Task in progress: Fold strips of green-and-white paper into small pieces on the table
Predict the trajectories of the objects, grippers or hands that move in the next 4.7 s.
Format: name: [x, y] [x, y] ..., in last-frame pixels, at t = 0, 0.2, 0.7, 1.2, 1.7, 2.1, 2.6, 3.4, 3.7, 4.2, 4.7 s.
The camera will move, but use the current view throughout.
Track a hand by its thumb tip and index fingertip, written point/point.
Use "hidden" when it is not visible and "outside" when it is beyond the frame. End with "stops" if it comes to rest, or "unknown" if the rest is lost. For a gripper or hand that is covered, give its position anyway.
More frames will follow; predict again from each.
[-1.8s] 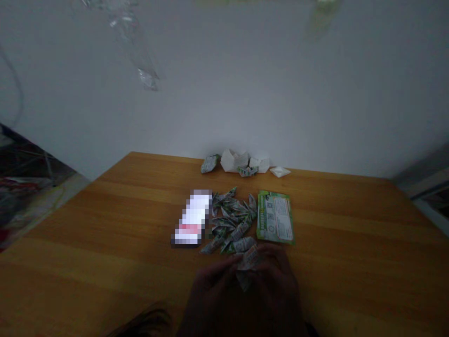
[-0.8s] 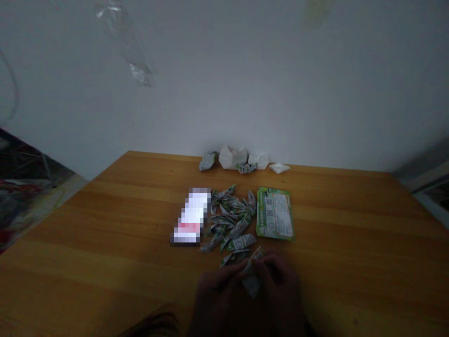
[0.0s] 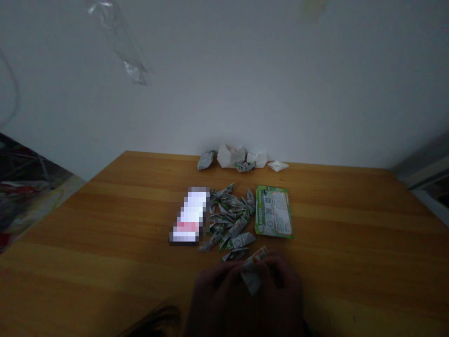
folded green-and-white printed paper: [253, 271] [253, 271] [252, 271] [250, 273] [250, 271] [249, 273] [251, 278] [246, 272] [239, 266] [245, 263] [237, 272]
left hand: [240, 268]/[246, 268] [244, 269]/[248, 271] [241, 267]/[251, 268] [242, 269]/[249, 280] [240, 275]/[249, 271] [241, 268]/[246, 284] [245, 269]/[244, 290] [245, 271]/[243, 287] [241, 263]/[241, 277] [238, 268]/[238, 259] [238, 263]/[243, 258]
right hand: [259, 261]/[257, 270] [260, 263]/[259, 273] [260, 262]/[258, 272] [256, 264]/[255, 275] [258, 260]/[257, 272] [254, 263]/[255, 272] [251, 265]/[259, 256] [257, 261]/[255, 243] [253, 273]/[243, 252] [249, 266]/[242, 263] [247, 279]/[237, 262]

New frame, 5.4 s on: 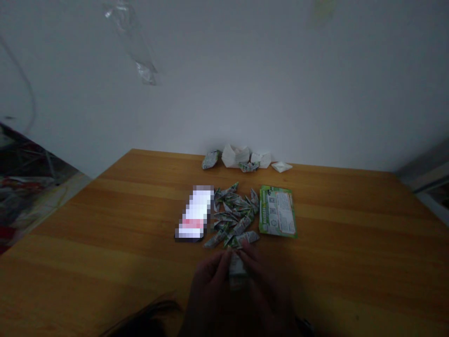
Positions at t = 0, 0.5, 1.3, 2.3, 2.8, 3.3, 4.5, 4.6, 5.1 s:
folded green-and-white printed paper: [238, 268] [241, 273] [240, 273] [250, 265] [246, 258] [250, 259] [247, 275] [248, 271] [252, 259]
left hand: [235, 252]/[241, 255] [240, 259]/[246, 260] [238, 256]/[230, 238] [238, 272]/[245, 268] [247, 261]/[233, 266] [248, 266]/[246, 261] [247, 265]/[248, 269] [245, 265]/[247, 270] [247, 264]/[246, 250]
right hand: [255, 278]/[243, 255] [245, 268]/[235, 276] [245, 274]/[235, 267] [265, 270]/[258, 266] [252, 261]/[258, 265] [253, 263]/[253, 263] [259, 272]/[250, 270] [261, 264]/[251, 258] [259, 252]/[261, 266]

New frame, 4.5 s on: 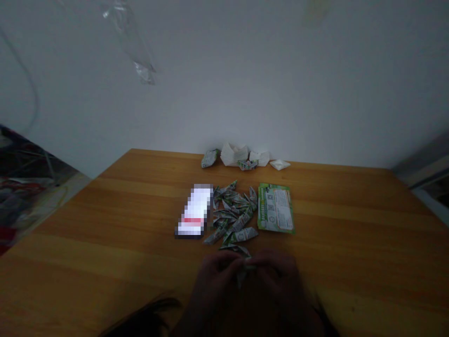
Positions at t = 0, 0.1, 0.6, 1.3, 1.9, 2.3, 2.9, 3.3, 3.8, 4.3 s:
folded green-and-white printed paper: [245, 269] [246, 265] [250, 254] [247, 256] [245, 255] [240, 255] [246, 261] stops
left hand: [246, 259]/[246, 264] [243, 260]/[245, 264] [245, 259]/[245, 245] [242, 256]/[240, 243] [243, 261]/[249, 243] [242, 266]/[246, 243] [236, 257]/[243, 245] [242, 263]/[243, 242] [243, 265]/[243, 245] [245, 274]/[243, 245]
right hand: [257, 266]/[248, 264] [259, 258]/[249, 253] [257, 247]/[259, 261] [249, 256]/[248, 238] [244, 263]/[238, 251] [245, 262]/[238, 248] [252, 256]/[248, 242] [255, 271]/[249, 242] [254, 271]/[248, 244] [255, 274]/[251, 245]

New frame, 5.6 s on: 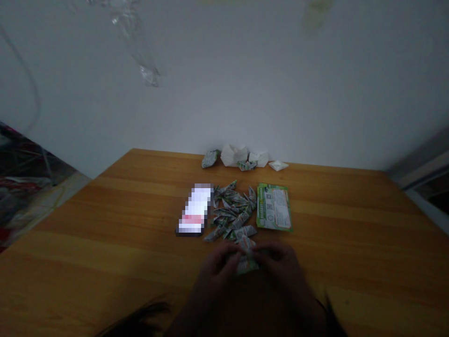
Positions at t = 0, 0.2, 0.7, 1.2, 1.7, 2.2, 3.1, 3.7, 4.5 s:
folded green-and-white printed paper: [246, 256] [245, 254] [248, 251] [254, 255] [251, 267] [246, 258] [246, 251] [244, 257] [244, 254]
left hand: [238, 259]/[245, 257] [247, 266]/[244, 252] [234, 257]/[243, 248] [245, 264]/[254, 271] [251, 271]/[259, 255] [239, 262]/[247, 245] [244, 252]/[244, 237] [242, 265]/[248, 243] [243, 253]/[247, 243]
right hand: [253, 254]/[253, 251] [255, 253]/[254, 250] [262, 255]/[253, 249] [254, 253]/[254, 260] [252, 257]/[247, 249] [258, 259]/[247, 258] [251, 253]/[253, 241] [254, 253]/[250, 242] [249, 259]/[248, 238]

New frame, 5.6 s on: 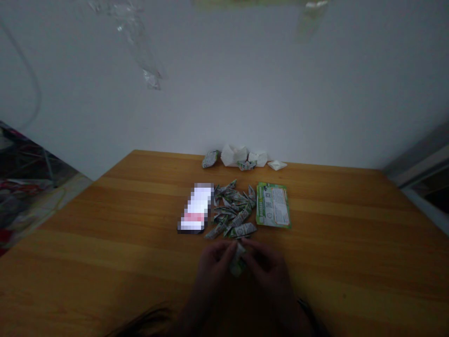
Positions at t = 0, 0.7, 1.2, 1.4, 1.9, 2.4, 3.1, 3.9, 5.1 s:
folded green-and-white printed paper: [239, 258] [243, 255] [249, 263] [248, 262] [246, 259] [249, 252] [248, 254] [249, 252] [243, 264]
left hand: [241, 244]/[242, 246] [242, 246]/[243, 261] [245, 255]/[250, 252] [248, 254]/[253, 253] [243, 248]/[245, 249] [242, 250]/[250, 249] [238, 256]/[247, 252] [242, 257]/[250, 253] [242, 247]/[245, 260]
right hand: [245, 254]/[242, 241] [250, 247]/[254, 257] [247, 256]/[252, 257] [248, 253]/[250, 255] [251, 248]/[251, 238] [256, 246]/[254, 244] [255, 262]/[253, 248] [255, 259]/[251, 256] [246, 253]/[249, 240]

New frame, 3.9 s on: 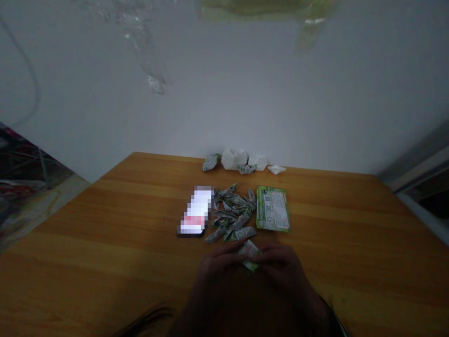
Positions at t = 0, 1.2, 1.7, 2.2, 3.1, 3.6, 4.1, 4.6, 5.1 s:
folded green-and-white printed paper: [250, 256] [244, 268] [251, 271] [250, 272] [240, 261] [251, 255] [250, 253] stops
left hand: [243, 262]/[251, 257] [243, 251]/[246, 264] [248, 256]/[245, 242] [252, 256]/[240, 240] [238, 250]/[242, 237] [245, 261]/[250, 250] [240, 258]/[246, 253] [243, 258]/[247, 259] [247, 250]/[243, 248]
right hand: [256, 263]/[252, 260] [248, 257]/[250, 244] [249, 259]/[250, 240] [248, 258]/[251, 239] [249, 272]/[242, 256] [257, 257]/[253, 253] [254, 255]/[256, 258] [253, 260]/[259, 260] [256, 249]/[261, 242]

